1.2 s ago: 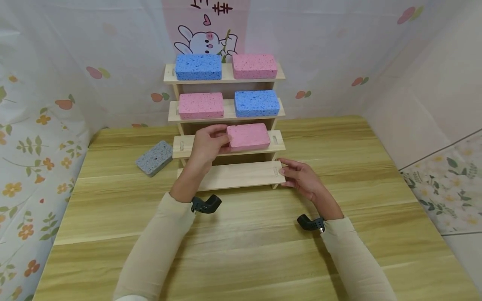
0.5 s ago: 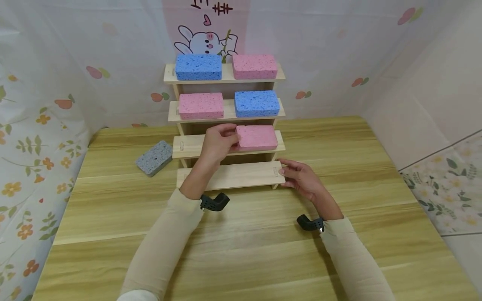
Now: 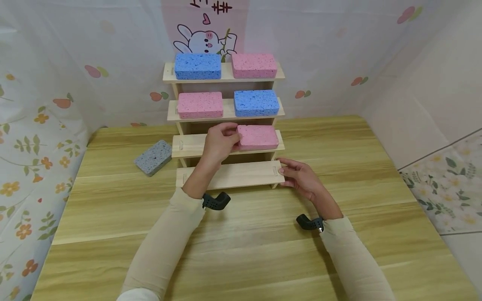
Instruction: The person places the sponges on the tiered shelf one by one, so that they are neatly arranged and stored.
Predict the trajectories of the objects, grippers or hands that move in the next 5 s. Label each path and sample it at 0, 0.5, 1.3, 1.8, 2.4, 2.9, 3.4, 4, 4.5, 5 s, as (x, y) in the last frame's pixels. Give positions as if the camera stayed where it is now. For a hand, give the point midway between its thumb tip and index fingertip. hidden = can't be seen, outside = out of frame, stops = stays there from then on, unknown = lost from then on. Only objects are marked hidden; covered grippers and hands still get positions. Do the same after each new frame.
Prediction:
left hand: (243, 130) (242, 131) (240, 131) (223, 128) (194, 130) (165, 135) (144, 147) (127, 159) (134, 164) (137, 163)

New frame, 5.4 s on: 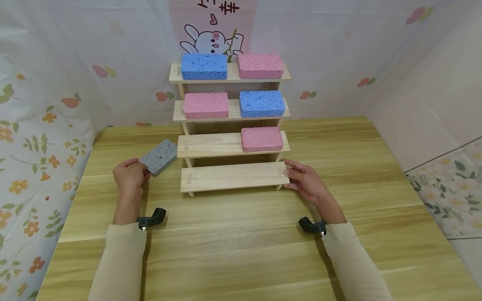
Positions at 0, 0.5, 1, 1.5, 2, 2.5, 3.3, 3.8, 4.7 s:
gray sponge: (159, 157) (157, 156) (152, 149) (149, 144) (148, 145) (168, 147) (195, 144) (205, 142) (207, 143)
left hand: (143, 162) (141, 159) (135, 153) (130, 148) (125, 145) (145, 142) (173, 138) (184, 135) (187, 135)

